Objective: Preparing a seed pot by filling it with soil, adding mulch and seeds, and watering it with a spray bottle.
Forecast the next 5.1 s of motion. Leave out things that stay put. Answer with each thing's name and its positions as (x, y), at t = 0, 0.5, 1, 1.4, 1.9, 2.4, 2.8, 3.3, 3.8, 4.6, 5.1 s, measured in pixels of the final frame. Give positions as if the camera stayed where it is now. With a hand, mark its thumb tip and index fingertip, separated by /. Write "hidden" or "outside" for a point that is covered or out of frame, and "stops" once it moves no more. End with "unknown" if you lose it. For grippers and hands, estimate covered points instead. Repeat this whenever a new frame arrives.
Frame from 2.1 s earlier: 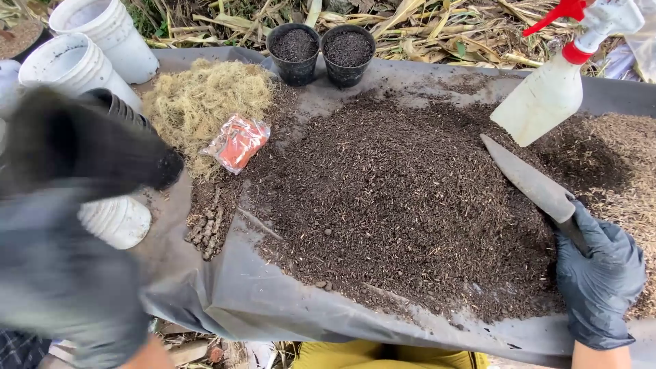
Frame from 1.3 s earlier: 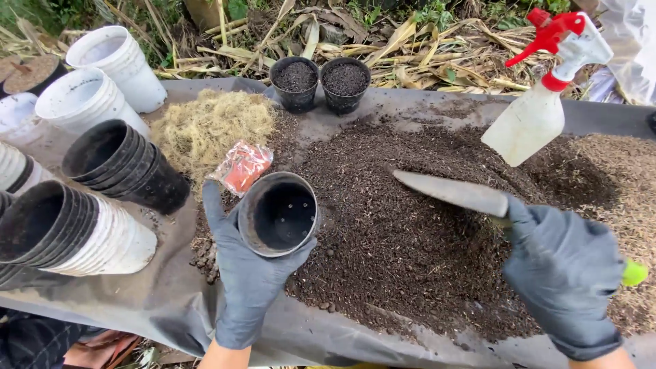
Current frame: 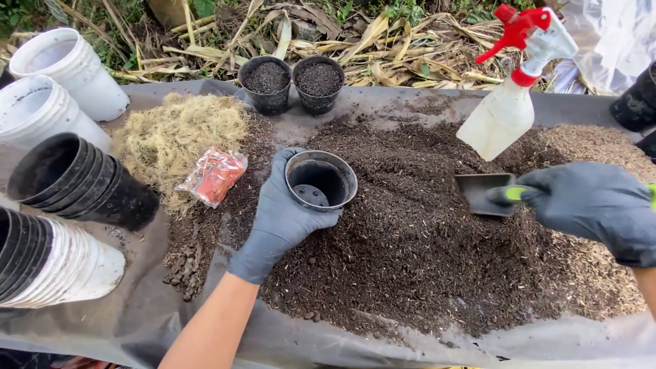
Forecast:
small black plastic pot: (320, 181) (325, 181) (328, 184) (330, 185) (326, 194) (331, 199) (331, 200) (331, 198) (335, 197) stops
metal trowel with green-tipped handle: (500, 194) (489, 192) (507, 195) (515, 157) (389, 152) (403, 195) (405, 164) (394, 149) (435, 182) (414, 179) (398, 167)
left hand: (341, 213)/(307, 154) (350, 211)/(307, 154) (354, 213)/(297, 151) (355, 214)/(302, 155) (352, 223)/(306, 164) (351, 227)/(313, 165) (346, 228)/(319, 166) (346, 228)/(321, 163) (353, 223)/(327, 161) (346, 225)/(325, 160) (345, 224)/(319, 154)
right hand: (532, 190)/(515, 192) (508, 204)/(514, 192) (530, 208)/(536, 188) (545, 164)/(546, 142) (449, 122)/(439, 108) (431, 192)/(473, 218) (435, 161)/(468, 189) (431, 144)/(463, 167) (446, 162)/(470, 186) (429, 188)/(451, 220) unknown

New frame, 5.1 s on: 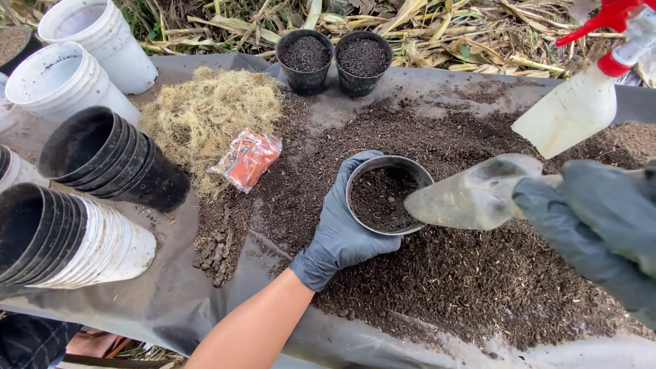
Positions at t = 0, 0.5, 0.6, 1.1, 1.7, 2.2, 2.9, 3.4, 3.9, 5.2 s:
small black plastic pot: (390, 195) (389, 197) (390, 200) (391, 199) (398, 195) (409, 199) stops
metal trowel with green-tipped handle: (469, 170) (453, 152) (470, 153) (482, 187) (615, 181) (520, 186) stops
tuft of pale fibrous mulch: hidden hidden hidden hidden hidden hidden hidden (221, 60) (409, 73) (394, 171)
left hand: (397, 230)/(373, 150) (399, 232)/(382, 160) (400, 234)/(381, 161) (402, 235)/(380, 161) (419, 231)/(385, 166) (386, 242)/(322, 132) (191, 75)/(186, 84) (199, 61)/(202, 61) (396, 46)/(387, 45) (412, 257)/(384, 132)

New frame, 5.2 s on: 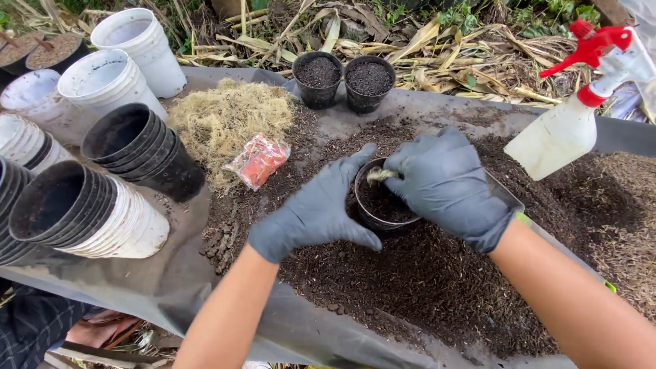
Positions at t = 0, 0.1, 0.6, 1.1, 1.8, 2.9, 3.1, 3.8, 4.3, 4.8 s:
small black plastic pot: (387, 199) (390, 198) (379, 197) (379, 196) (383, 194) (330, 163) (333, 164) (325, 162) (332, 163) (351, 172)
metal trowel with green-tipped handle: (510, 205) (510, 205) (510, 205) (510, 205) (510, 205) (531, 160) (526, 161) (476, 131) (453, 148) (498, 225)
tuft of pale fibrous mulch: (381, 174) (391, 166) (379, 207) (380, 204) (381, 200) (333, 168) (335, 169) (327, 168) (332, 169) (354, 177)
left hand: (387, 246)/(373, 139) (393, 245)/(374, 137) (393, 231)/(379, 159) (392, 230)/(377, 161) (394, 234)/(374, 159) (361, 189)/(308, 140) (362, 193)/(309, 141) (357, 182)/(303, 137) (356, 189)/(313, 141) (376, 198)/(332, 143)
right hand: (383, 180)/(391, 175) (389, 174)/(400, 171) (385, 181)/(392, 187) (381, 200)/(387, 202) (397, 200)/(390, 212) (537, 173)/(564, 169) (540, 170)/(550, 172) (491, 156)/(493, 148) (469, 161)/(464, 160) (556, 239)/(510, 200)

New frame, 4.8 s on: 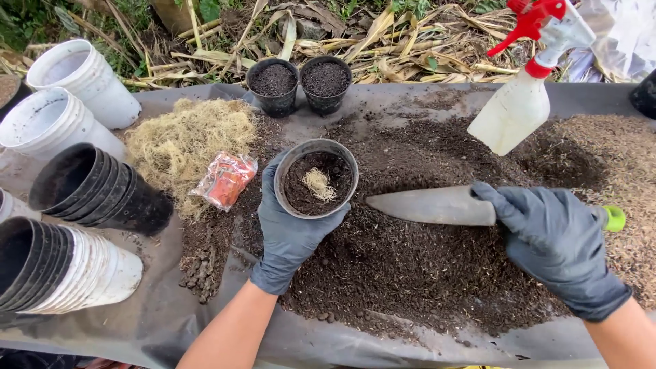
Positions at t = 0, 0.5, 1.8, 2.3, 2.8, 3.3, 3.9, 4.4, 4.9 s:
small black plastic pot: (316, 179) (330, 184) (321, 181) (315, 179) (326, 186) (341, 194) (346, 196) (352, 184) (358, 187)
metal trowel with green-tipped handle: (474, 206) (613, 228) (485, 141) (458, 141) (530, 169) (535, 215) (495, 214) (498, 212) (558, 161)
tuft of pale fibrous mulch: (319, 184) (331, 189) (321, 185) (315, 185) (324, 194) (336, 200) (342, 202) (349, 192) (352, 194)
left hand: (345, 202)/(291, 154) (356, 210)/(308, 162) (351, 208)/(303, 158) (347, 203)/(295, 159) (352, 212)/(303, 160) (363, 219)/(315, 167) (372, 222)/(319, 169) (378, 217)/(330, 159) (384, 217)/(328, 158)
right hand: (528, 212)/(478, 181) (615, 256)/(630, 239) (486, 158)/(493, 159) (463, 156)/(471, 142) (549, 179)/(548, 170) (558, 216)/(567, 217) (493, 228)/(507, 217) (518, 218)/(513, 199) (576, 174)/(571, 146)

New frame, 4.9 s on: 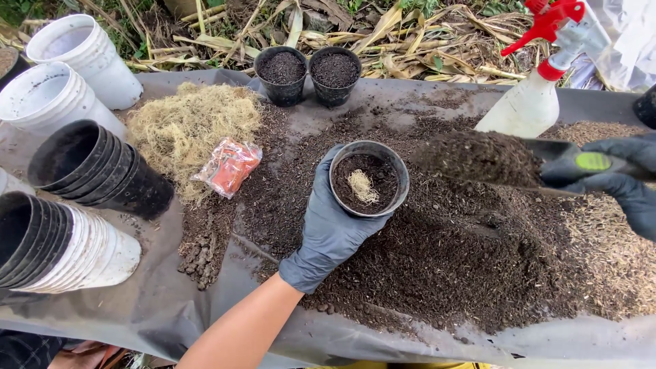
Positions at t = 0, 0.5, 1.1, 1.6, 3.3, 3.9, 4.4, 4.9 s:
small black plastic pot: (368, 179) (366, 181) (363, 183) (364, 189) (367, 191) (361, 192) (360, 193) (365, 195)
metal trowel with green-tipped handle: (566, 164) (488, 135) (496, 119) (564, 148) (510, 197) (430, 222) stops
white spray bottle with red trigger: (527, 103) (527, 103) (527, 103) (527, 103) (527, 103) (527, 103) (538, 117) (538, 161)
left hand: (393, 210)/(339, 148) (395, 208)/(349, 148) (387, 211)/(342, 151) (387, 218)/(341, 155) (392, 222)/(345, 155) (389, 221)/(337, 159) (386, 223)/(336, 160) (391, 225)/(332, 157)
right hand: (582, 178)/(578, 150) (521, 145)/(511, 99) (530, 107)/(539, 79) (597, 149)/(598, 131) (507, 207)/(504, 186) (549, 99)/(543, 64) (539, 69)/(550, 71) unknown

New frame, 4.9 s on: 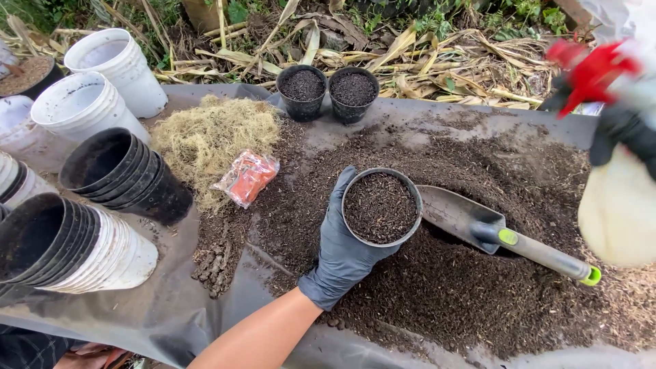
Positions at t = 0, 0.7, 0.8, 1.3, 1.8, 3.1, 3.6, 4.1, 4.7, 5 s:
white spray bottle with red trigger: (552, 193) (551, 317) (557, 319) (552, 321) (526, 323) (555, 360) (561, 351) (552, 353) (553, 347) (543, 356)
left hand: (407, 239)/(351, 169) (410, 235)/(359, 179) stops

